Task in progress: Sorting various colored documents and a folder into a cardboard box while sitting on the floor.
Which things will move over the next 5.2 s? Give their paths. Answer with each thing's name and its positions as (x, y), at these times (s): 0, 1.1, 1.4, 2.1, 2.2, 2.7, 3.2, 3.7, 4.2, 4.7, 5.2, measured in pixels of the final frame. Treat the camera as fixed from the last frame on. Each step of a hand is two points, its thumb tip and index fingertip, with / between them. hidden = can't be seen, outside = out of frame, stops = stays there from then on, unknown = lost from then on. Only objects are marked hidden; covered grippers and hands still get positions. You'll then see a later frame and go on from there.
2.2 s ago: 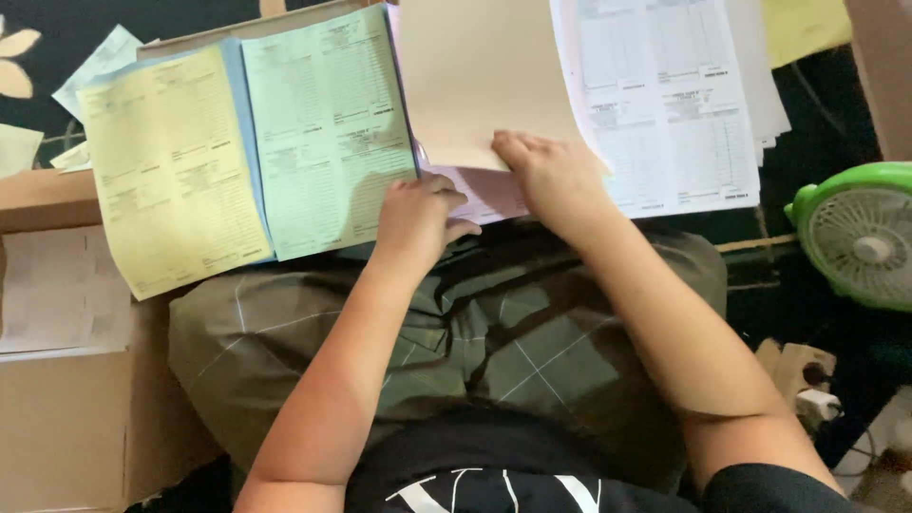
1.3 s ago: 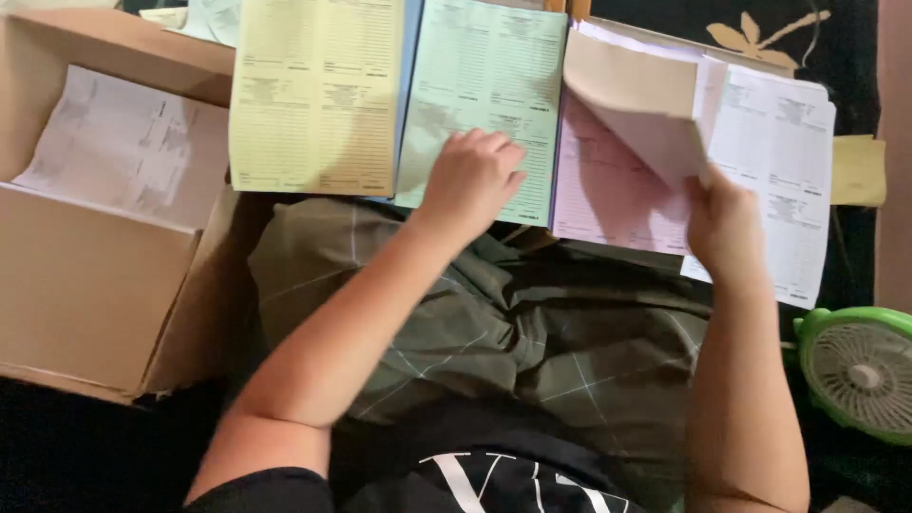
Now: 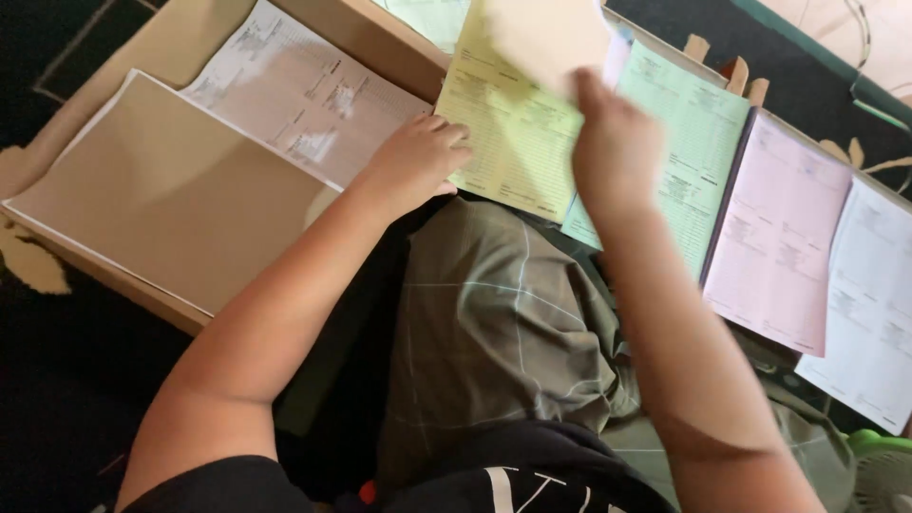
bundle of colored forms with brown cover: (549, 36) (518, 87) (539, 86) (531, 80) (530, 83) (529, 82) (527, 85) (525, 84) (526, 85) (533, 87) (563, 75)
left hand: (449, 192)/(464, 161) (451, 171)/(438, 169) (447, 157)/(453, 155) (470, 155)/(440, 131) (469, 155)/(443, 132) (457, 159)/(439, 142) (456, 157)/(441, 141) (457, 156)/(439, 141) (457, 157)/(440, 142) (441, 163)/(418, 135) (510, 158)/(499, 127)
right hand: (619, 132)/(582, 89) (504, 195)/(488, 156) (496, 179)/(495, 155) (488, 179)/(482, 155) (490, 182)/(484, 156) (496, 182)/(488, 158) (482, 188)/(488, 157) (477, 178)/(489, 158) (481, 173)/(490, 157) (489, 165)/(488, 160) (545, 151)/(546, 144)

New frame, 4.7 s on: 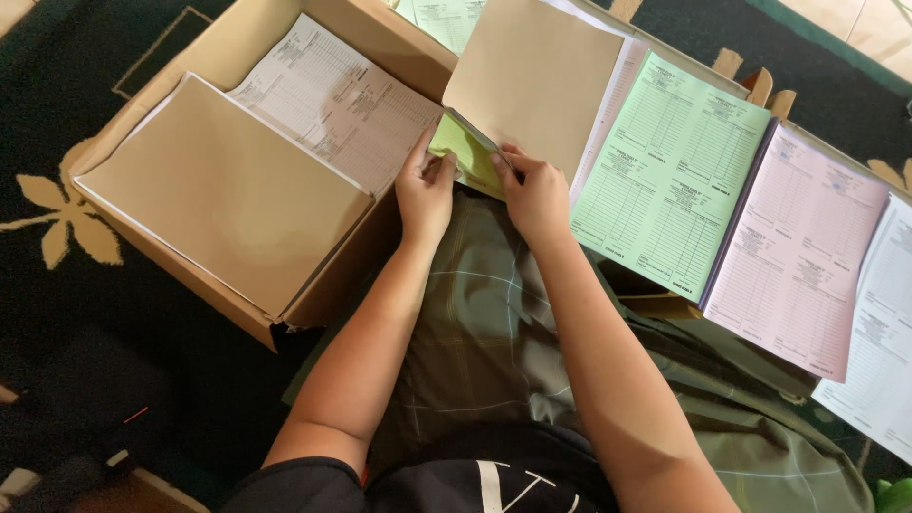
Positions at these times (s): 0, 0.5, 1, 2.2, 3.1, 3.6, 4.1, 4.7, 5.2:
bundle of colored forms with brown cover: (539, 86) (570, 74) outside outside outside outside outside outside outside
left hand: (449, 157)/(430, 130) (506, 149)/(498, 120) (850, 408)/(856, 397) (852, 395)/(860, 399) (864, 413)/(875, 397) (831, 398)/(831, 400) (848, 414)/(844, 412) (834, 404)/(875, 402) (843, 407)/(873, 406)
right hand: (494, 160)/(494, 155) (550, 149)/(552, 142) outside (907, 445)/outside outside (904, 448)/outside (898, 440)/(909, 415) outside (893, 440)/outside

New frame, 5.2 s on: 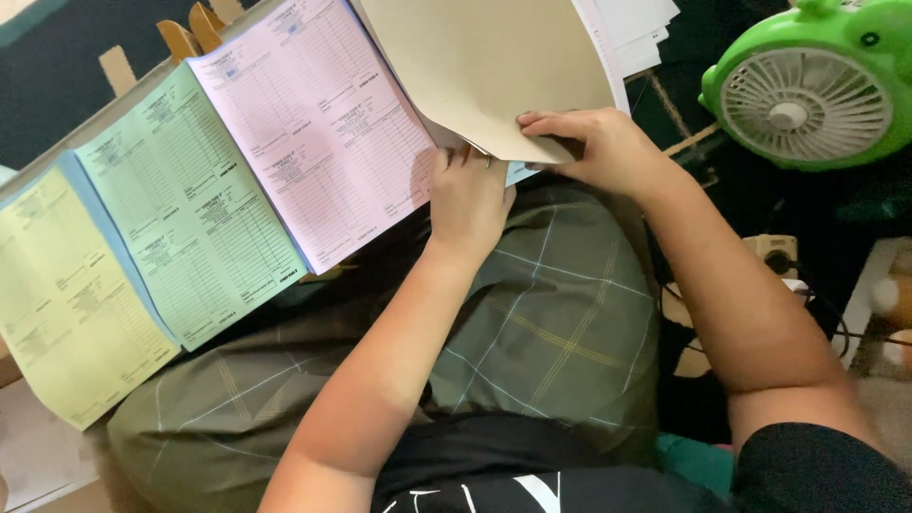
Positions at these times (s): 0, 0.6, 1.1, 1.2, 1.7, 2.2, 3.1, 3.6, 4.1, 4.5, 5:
bundle of colored forms with brown cover: (487, 64) (490, 68) (492, 73) (492, 74) (495, 72) (532, 22) (277, 135) (283, 144) stops
left hand: (499, 179)/(502, 159) (513, 184)/(505, 162) (507, 178)/(506, 161) (504, 177)/(504, 168) (494, 165)/(490, 164) (375, 215)/(352, 196) (332, 261)/(329, 258) (329, 246)/(328, 253) (339, 242)/(336, 240) (334, 246)/(329, 244) (326, 249)/(329, 239)
right hand: (538, 167)/(524, 137) (546, 163)/(526, 137) (561, 162)/(527, 133) (563, 162)/(527, 134) (539, 168)/(526, 140) (578, 57)/(556, 54) (372, 214)/(353, 216) (388, 229)/(350, 221) (359, 242)/(351, 222) (362, 223)/(353, 214) (362, 240)/(352, 215)

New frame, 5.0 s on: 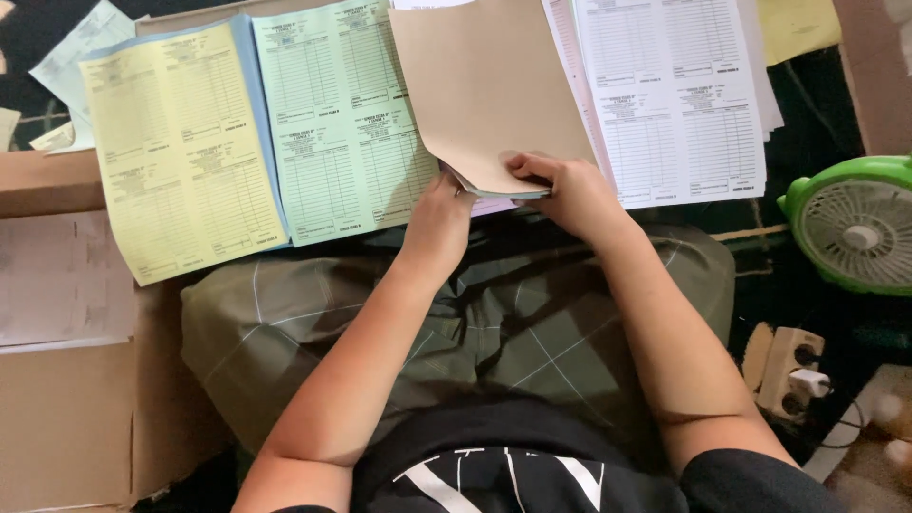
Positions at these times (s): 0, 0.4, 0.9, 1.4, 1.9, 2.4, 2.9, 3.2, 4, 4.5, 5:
bundle of colored forms with brown cover: (492, 88) (493, 81) (489, 76) (492, 79) (490, 83) (489, 79) (490, 79) (491, 80) (488, 79) (370, 39) (322, 98)
left hand: (478, 199)/(480, 191) (483, 193)/(479, 189) (474, 185)/(466, 195) (464, 207)/(471, 205) (463, 211)/(465, 211) (514, 206)/(508, 203) (507, 202)/(499, 208) (503, 202)/(502, 206) (501, 176)/(505, 180) (337, 247)/(316, 224) (321, 231)/(316, 245)
right hand: (513, 203)/(512, 178) (519, 191)/(519, 179) (518, 188)/(516, 169) (514, 183)/(516, 175) (521, 183)/(517, 181) (519, 183)/(516, 177) (517, 185)/(515, 176) (519, 185)/(517, 180) (524, 193)/(520, 179) (474, 112)/(423, 74) (393, 186)/(359, 174)

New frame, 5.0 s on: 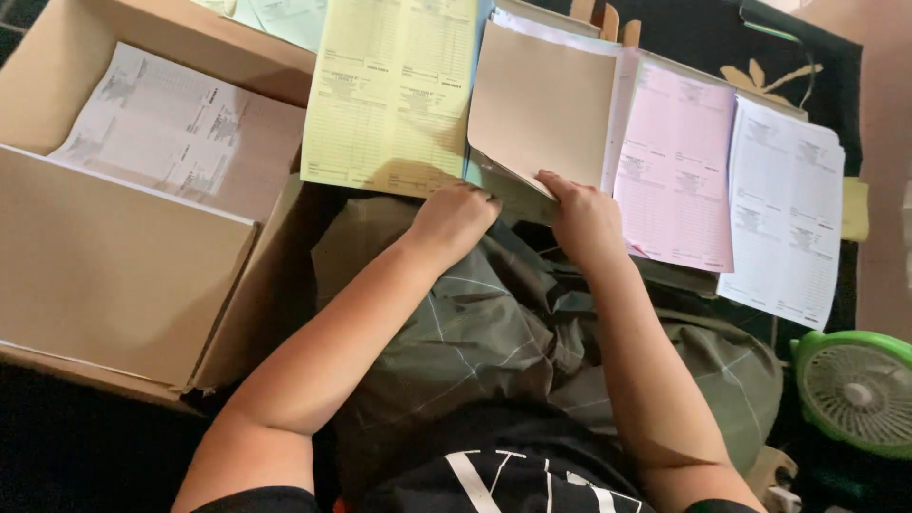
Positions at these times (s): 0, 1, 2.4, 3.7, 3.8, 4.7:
bundle of colored forms with brown cover: (546, 105) (580, 95) (392, 77) outside outside (816, 227)
left hand: (484, 212)/(477, 222) (381, 179)/(374, 144) (340, 182)/(332, 192) (781, 296)/(777, 290) (764, 304)/(760, 291) (718, 297)/(726, 293)
right hand: (563, 202)/(535, 179) (619, 143)/(621, 153) (404, 163)/(386, 151) outside unknown

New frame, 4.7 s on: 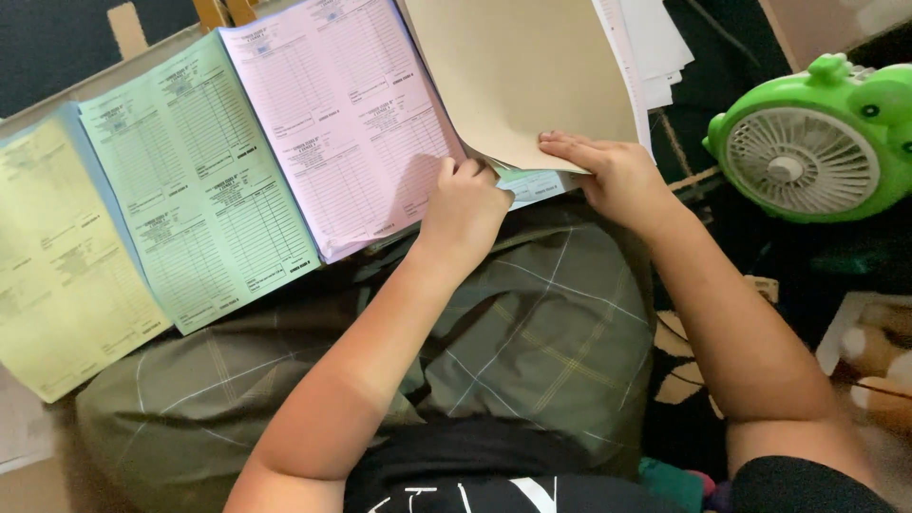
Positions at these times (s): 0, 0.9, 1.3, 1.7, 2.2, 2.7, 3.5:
bundle of colored forms with brown cover: (524, 71) (321, 104) (329, 118) (324, 121) (324, 131) (335, 129) (338, 124)
left hand: (502, 211)/(496, 208) (353, 256)/(339, 238) (351, 248)/(343, 246) (329, 250)/(332, 253) (323, 248)/(325, 257) (330, 255)/(323, 257) (356, 239)/(354, 247)
right hand: (574, 168)/(541, 150) (401, 188)/(370, 183) (410, 211)/(372, 202) (396, 214)/(367, 210) (383, 243)/(364, 213) (406, 236)/(375, 212) (397, 235)/(377, 209)

